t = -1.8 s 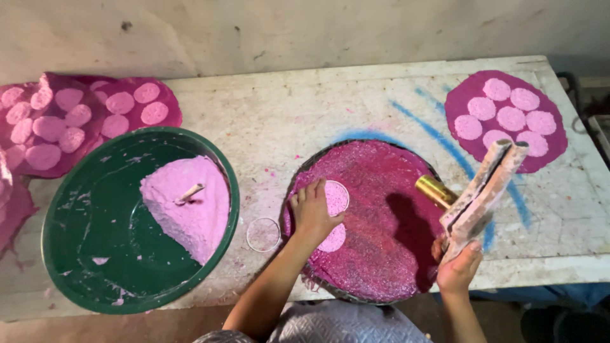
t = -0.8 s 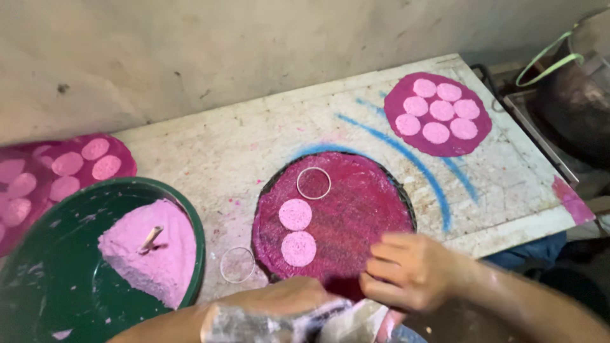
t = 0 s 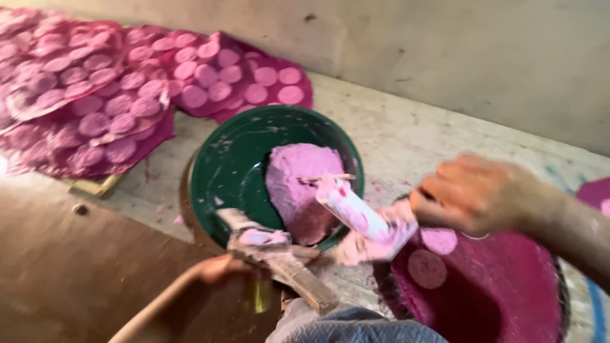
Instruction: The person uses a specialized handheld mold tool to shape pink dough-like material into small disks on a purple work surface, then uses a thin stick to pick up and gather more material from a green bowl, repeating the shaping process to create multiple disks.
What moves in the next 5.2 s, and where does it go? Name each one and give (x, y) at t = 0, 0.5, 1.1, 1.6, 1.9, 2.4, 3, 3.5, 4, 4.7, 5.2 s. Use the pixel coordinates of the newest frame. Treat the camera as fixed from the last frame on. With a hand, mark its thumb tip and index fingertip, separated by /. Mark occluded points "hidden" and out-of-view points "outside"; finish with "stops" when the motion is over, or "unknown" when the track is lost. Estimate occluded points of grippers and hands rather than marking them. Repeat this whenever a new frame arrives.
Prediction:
wooden press mold with brass barrel: (264, 248) (227, 215) (231, 219) (210, 190) (245, 193) (259, 198) (255, 197) (246, 184) (233, 165) (270, 181) (260, 188)
wooden press plunger with white piston: (379, 233) (237, 159) (241, 164) (218, 137) (267, 148) (300, 161) (289, 157) (277, 141) (248, 108) (303, 135) (299, 147)
thin wooden stick: (329, 178) (307, 176) (333, 224) (327, 203) (326, 181) (294, 197) (298, 190) (293, 181) (296, 187) (299, 175) (289, 181)
left hand: (261, 272)/(280, 267) (247, 199)/(236, 191) (255, 204)/(244, 195) (229, 178)/(209, 164) (267, 195)/(252, 167) (290, 204)/(285, 186) (284, 203)/(271, 177) (266, 180)/(258, 159) (257, 165)/(245, 144) (281, 181)/(276, 150) (277, 194)/(268, 171)
right hand: (431, 194)/(423, 196) (327, 183)/(325, 174) (350, 226)/(350, 225) (351, 201)/(350, 202) (369, 183)/(355, 177) (336, 212)/(318, 199) (347, 197)/(335, 187) (334, 192)/(316, 177) (322, 201)/(311, 183) (311, 186)/(313, 180) (324, 188)/(320, 179)

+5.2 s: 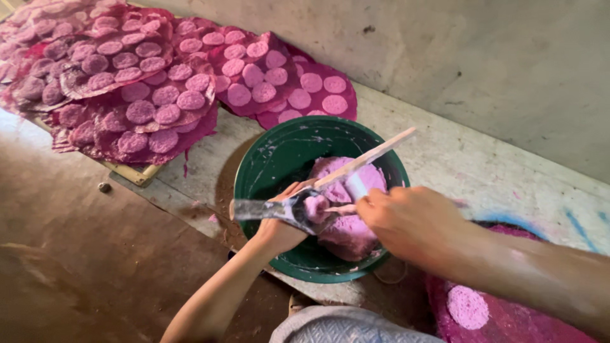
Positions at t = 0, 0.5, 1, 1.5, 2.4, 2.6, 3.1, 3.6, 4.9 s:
wooden press mold with brass barrel: (304, 210) (277, 193) (291, 183) (263, 171) (281, 213) (278, 212) (256, 197) (371, 278) outside
wooden press plunger with white piston: (350, 171) (298, 143) (301, 119) (275, 120) (322, 166) (313, 164) (273, 144) (500, 300) outside
thin wooden stick: (343, 209) (342, 190) (341, 198) (334, 203) (387, 180) (384, 181) (353, 181) (357, 194) (357, 194)
round tray with purple mesh mat: (515, 291) (515, 291) (515, 291) (515, 291) (515, 291) (515, 291) (515, 291) (515, 291) (479, 303)
left hand: (322, 217)/(314, 192) (303, 191)/(288, 168) (306, 184)/(294, 163) (280, 175)/(277, 159) (298, 231)/(305, 211) (294, 231)/(298, 214) (275, 213)/(277, 194) (392, 306)/(388, 278) (401, 256)/(395, 246)
right hand: (382, 220)/(377, 210) (381, 218)/(361, 191) (356, 214)/(348, 197) (364, 221)/(357, 204) (402, 200)/(391, 183) (400, 200)/(388, 185) (370, 198)/(374, 168) (482, 322)/(506, 261) outside

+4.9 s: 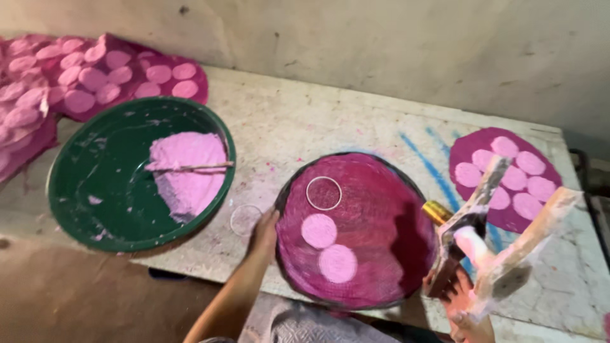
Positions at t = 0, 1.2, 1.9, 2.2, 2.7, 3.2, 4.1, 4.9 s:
wooden press mold with brass barrel: (455, 232) (299, 222) (305, 201) (297, 206) (303, 189) (313, 203) (357, 192) (367, 195)
wooden press plunger with white piston: (502, 270) (341, 212) (337, 189) (324, 194) (330, 187) (337, 195) (392, 199) (402, 195)
white plastic ring: (323, 193) (323, 193) (323, 193) (323, 193) (323, 193) (323, 193) (300, 207) (306, 179)
left hand: (278, 207)/(278, 201) (258, 150)/(301, 140) (260, 147)/(272, 142) (255, 152)/(264, 153) (268, 136)/(279, 137) (272, 148)/(287, 146) (299, 238)/(306, 188) (314, 188)/(310, 159)
right hand: (455, 310)/(448, 260) (380, 240)/(343, 264) (371, 206)/(367, 231) (357, 209)/(350, 241) (355, 203)/(355, 229) (364, 209)/(361, 237) (401, 224)/(378, 209) (412, 230)/(381, 223)

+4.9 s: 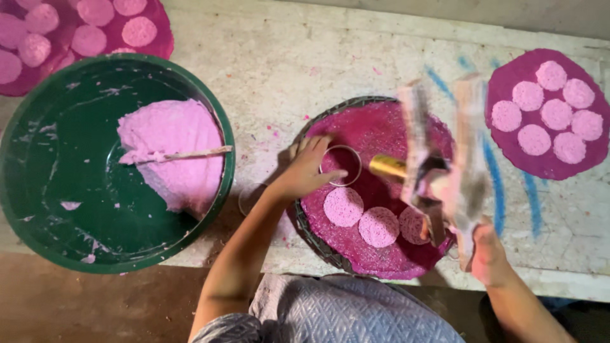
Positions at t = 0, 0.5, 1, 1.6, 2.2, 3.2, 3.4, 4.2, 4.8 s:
wooden press mold with brass barrel: (417, 179) (346, 167) (348, 165) (344, 169) (336, 152) (529, 208) (429, 265) (119, 274) (86, 222)
wooden press plunger with white piston: (465, 181) (365, 146) (366, 148) (363, 153) (357, 140) (563, 221) (475, 291) (294, 269) (57, 164)
thin wooden stick: (181, 155) (181, 155) (181, 155) (181, 155) (181, 155) (181, 155) (181, 155) (181, 155) (172, 140)
white plastic ring: (340, 166) (374, 123) stops
left hand: (350, 175)/(336, 132) (263, 99)/(285, 108) (282, 109)/(295, 117) (280, 108)/(294, 118) (267, 89)/(289, 96) (448, 202)/(457, 130) (440, 311)/(477, 264) (119, 312)/(166, 280) (109, 205)/(77, 190)
right hand: (488, 232)/(433, 208) (395, 153)/(403, 190) (390, 154)/(414, 185) (388, 160)/(400, 190) (382, 152)/(384, 166) (533, 267)/(506, 248) (499, 326)/(509, 286) (345, 245)/(325, 227) (189, 136)/(189, 132)

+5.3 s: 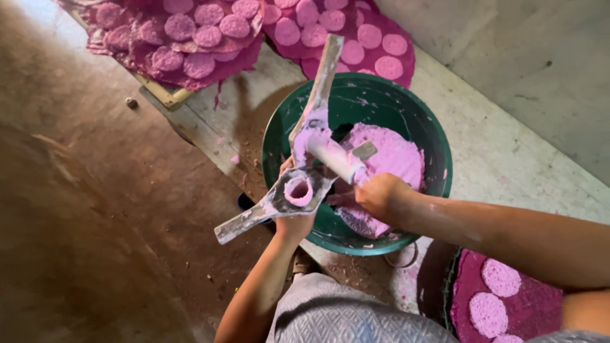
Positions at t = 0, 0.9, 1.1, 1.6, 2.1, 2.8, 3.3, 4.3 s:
wooden press mold with brass barrel: (297, 193) (330, 191) (346, 188) (335, 176) (318, 154) (293, 122) (408, 251) outside
wooden press plunger with white piston: (314, 141) (374, 141) (398, 148) (387, 141) (365, 96) (313, 70) (556, 265) outside
thin wooden stick: (343, 198) (429, 207) (396, 185) (372, 182) (356, 146) (370, 193) (359, 181) (359, 181)
round tray with purple mesh mat: (524, 300) (524, 300) (524, 300) (524, 300) (524, 300) (524, 300) (524, 300) (510, 331)
left hand: (327, 182)/(304, 155) (351, 196)/(349, 171) (360, 199)/(366, 169) (346, 193)/(352, 154) (343, 150)/(340, 120) (317, 126)/(302, 93) (421, 283)/(439, 255) (506, 294)/(518, 260)
right hand: (370, 200)/(371, 200) (494, 225)/(467, 212) (427, 198)/(413, 190) (412, 206)/(407, 193) (395, 191)/(388, 155) (394, 223)/(380, 196) (608, 262)/(551, 178) outside

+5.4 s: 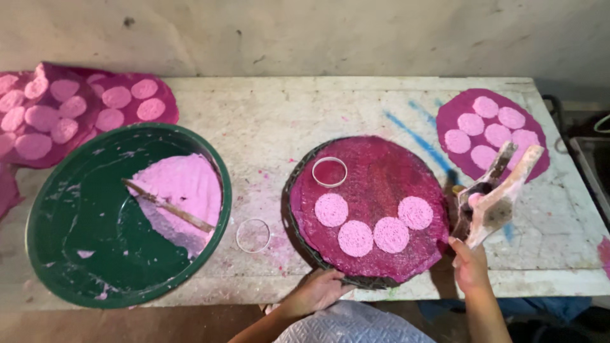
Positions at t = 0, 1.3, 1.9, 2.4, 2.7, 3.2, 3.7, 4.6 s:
wooden press mold with brass barrel: (469, 202) (457, 173) (496, 172) (316, 208) (313, 186) (297, 188) (299, 175) (302, 175)
wooden press plunger with white piston: (496, 208) (478, 178) (513, 200) (347, 193) (336, 164) (310, 172) (317, 165) (319, 164)
white plastic ring: (330, 171) (330, 171) (316, 195) stops
round tray with purple mesh mat: (367, 212) (362, 204) (360, 199) stops
left hand: (343, 273)/(353, 263) (292, 203)/(291, 200) (318, 217)/(307, 170) (251, 147)/(294, 126) (260, 151)/(266, 137) (234, 158)/(245, 154) (243, 140)/(258, 141) (240, 134)/(261, 132)
right hand: (451, 241)/(467, 217) (443, 215)/(456, 190) (457, 220)/(475, 199) (383, 208)/(361, 236) (367, 174)/(375, 209) (329, 176)/(347, 205) (334, 171)/(345, 183) (342, 175)/(347, 189)

